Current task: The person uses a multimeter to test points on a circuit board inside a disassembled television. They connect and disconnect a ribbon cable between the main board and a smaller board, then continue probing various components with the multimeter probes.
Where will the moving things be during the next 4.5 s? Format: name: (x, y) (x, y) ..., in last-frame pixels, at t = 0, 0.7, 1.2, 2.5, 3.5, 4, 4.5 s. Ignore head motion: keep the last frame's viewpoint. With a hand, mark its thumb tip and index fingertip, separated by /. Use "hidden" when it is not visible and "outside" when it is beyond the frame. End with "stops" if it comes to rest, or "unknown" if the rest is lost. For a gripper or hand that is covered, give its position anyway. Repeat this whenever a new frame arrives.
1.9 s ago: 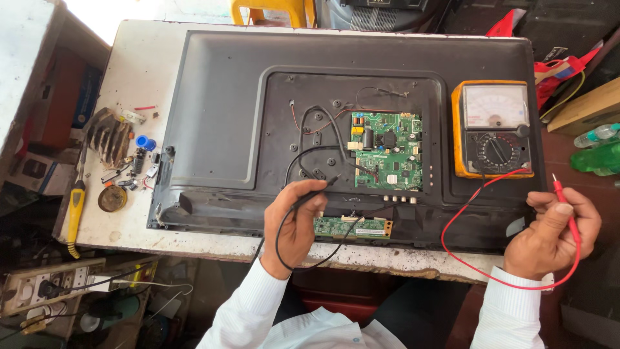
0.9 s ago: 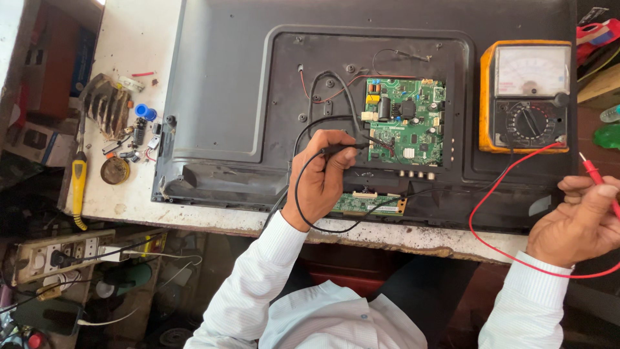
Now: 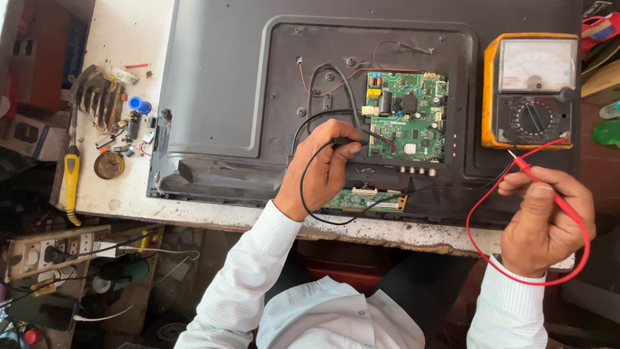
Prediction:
red multimeter probe: (544, 188) (548, 202) (556, 213) (565, 110) (447, 150) (437, 152) (440, 152)
black multimeter probe: (345, 141) (391, 176) (452, 174) (454, 172) hidden hidden hidden
black multimeter selector dial: (534, 118) (534, 118) (534, 118) (535, 118) (548, 116) stops
left hand: (354, 142)/(353, 138) (391, 189)/(397, 173) (441, 208)/(460, 181) (463, 200)/(465, 183) (464, 207)/(469, 198) stops
right hand: (541, 184)/(538, 176) (547, 199)/(542, 194) (558, 209)/(551, 203) (537, 113)/(543, 103) (433, 153)/(432, 144) (422, 158)/(426, 146) (425, 159)/(427, 147)

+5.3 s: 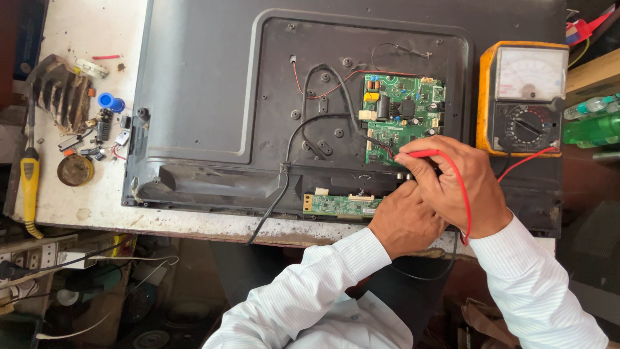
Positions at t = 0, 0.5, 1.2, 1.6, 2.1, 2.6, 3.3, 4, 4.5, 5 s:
red multimeter probe: (420, 154) (409, 153) (477, 249) (431, 244) (365, 245) hidden hidden hidden hidden hidden
black multimeter probe: hidden hidden (455, 257) (428, 260) hidden hidden hidden hidden hidden hidden
dark grey cable with connectors: (344, 89) (344, 89) (344, 89) (344, 89) (344, 89) (344, 89) (352, 86) (355, 85) (349, 89) (350, 77)
left hand: (441, 217)/(443, 208) (432, 212)/(438, 197) (458, 264)/(449, 251) (413, 274)/(403, 256) (343, 283)/(352, 274) (350, 262)/(351, 251) (364, 213)/(348, 184) (361, 210)/(353, 188) (365, 209)/(353, 181) (370, 132)/(372, 129)
right hand: (402, 158)/(410, 151) (396, 158)/(400, 153) (453, 266)/(453, 241) (415, 267)/(411, 248) (410, 241)/(386, 224) (385, 190)/(354, 185) (384, 194)/(373, 179) (395, 193)/(383, 181) (431, 128)/(431, 114) (385, 144)/(385, 126)

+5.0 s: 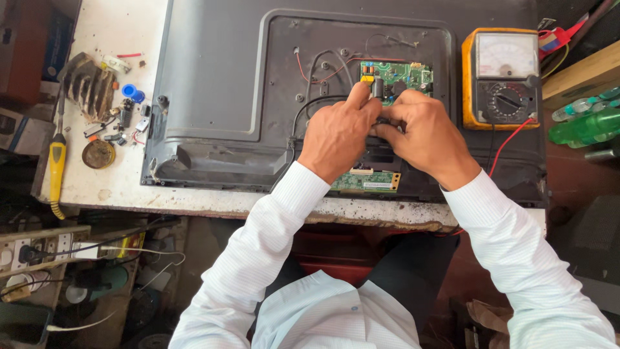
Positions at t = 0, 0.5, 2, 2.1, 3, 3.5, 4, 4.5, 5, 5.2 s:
red multimeter probe: hidden hidden hidden hidden (408, 289) (425, 274) (450, 251) (492, 212) (604, 212) (541, 205)
black multimeter probe: hidden hidden hidden hidden hidden hidden hidden (466, 191) (425, 179) (437, 162)
dark grey cable with connectors: (345, 70) (353, 68) (325, 71) (324, 71) (337, 74) (328, 67) (344, 99) stops
left hand: (365, 121)/(367, 116) (379, 115)/(377, 109) (323, 110)/(323, 107) (319, 112)/(321, 108) (358, 118)/(359, 104) (329, 120)/(330, 115) (326, 161)/(327, 145) (414, 199)/(427, 172) (412, 192)/(419, 172) (428, 192)/(446, 162)
right hand: (379, 131)/(379, 115) (386, 119)/(396, 118) (519, 155)/(524, 157) (518, 182)/(524, 193) (453, 272)/(456, 261) (539, 283)/(547, 290) outside (524, 231)/(508, 209) (588, 236)/(594, 225) (581, 234)/(559, 221)

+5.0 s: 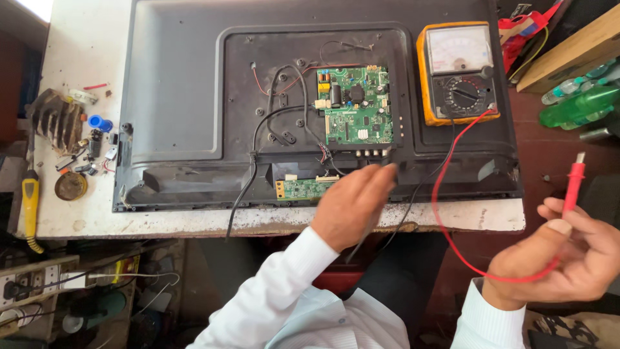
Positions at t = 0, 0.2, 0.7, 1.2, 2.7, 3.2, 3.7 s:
red multimeter probe: (573, 192) (515, 190) (496, 175) (390, 136) (381, 140) stops
black multimeter probe: (396, 174) (410, 156) (413, 158) hidden hidden hidden hidden
left hand: (385, 188)/(388, 168) (405, 187)/(417, 155) (412, 186)/(418, 161) (417, 184)/(416, 175) (413, 187)/(414, 175) (419, 185)/(419, 177) (420, 186)/(419, 177)
right hand: (560, 217)/(564, 206) (555, 216)/(534, 204) (509, 196)/(504, 195) (384, 133)/(378, 131) (376, 140)/(372, 136) (382, 134)/(378, 135) (379, 139)/(377, 136)

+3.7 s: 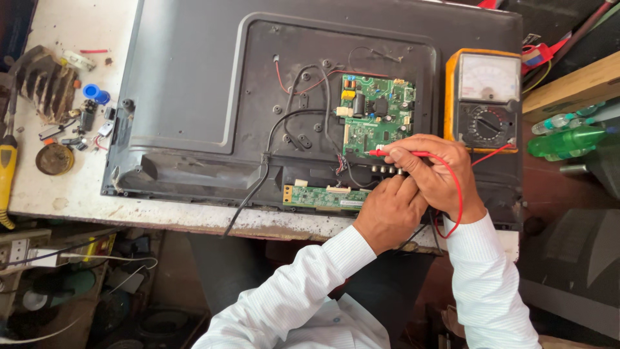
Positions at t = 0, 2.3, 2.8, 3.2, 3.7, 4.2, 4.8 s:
left hand: (423, 202)/(423, 193) outside outside unknown

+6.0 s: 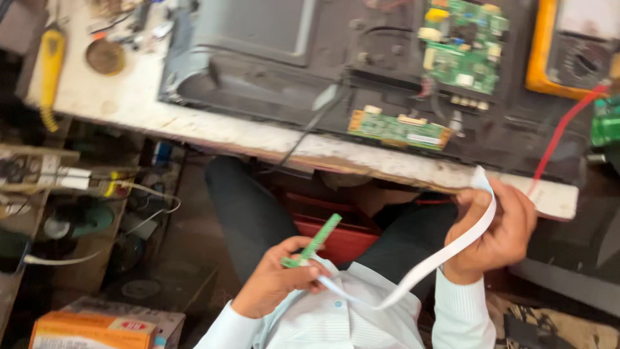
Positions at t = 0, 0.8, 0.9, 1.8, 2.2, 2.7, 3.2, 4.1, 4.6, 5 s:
white ribbon cable with small green board: (421, 271) (438, 239) (436, 220) (461, 112) (460, 113) (457, 114) (457, 114) (441, 95) (449, 114) (444, 117)
left hand: (309, 264)/(312, 242) (428, 160)/(431, 168) (427, 151)/(430, 161) (452, 160)/(451, 153) (446, 159)/(445, 154) (442, 161)/(440, 157) (441, 161)/(438, 156) (436, 133)/(443, 108) (408, 161)/(412, 141) (398, 191)/(400, 178)
right hand: (474, 191)/(484, 181) (442, 180)/(453, 163) (440, 170)/(456, 150) (443, 69)/(442, 55) (443, 72)/(441, 57) (449, 71)/(441, 59) (450, 72)/(441, 59) (450, 75)/(442, 71) (463, 61)/(442, 48) (463, 52)/(469, 42)

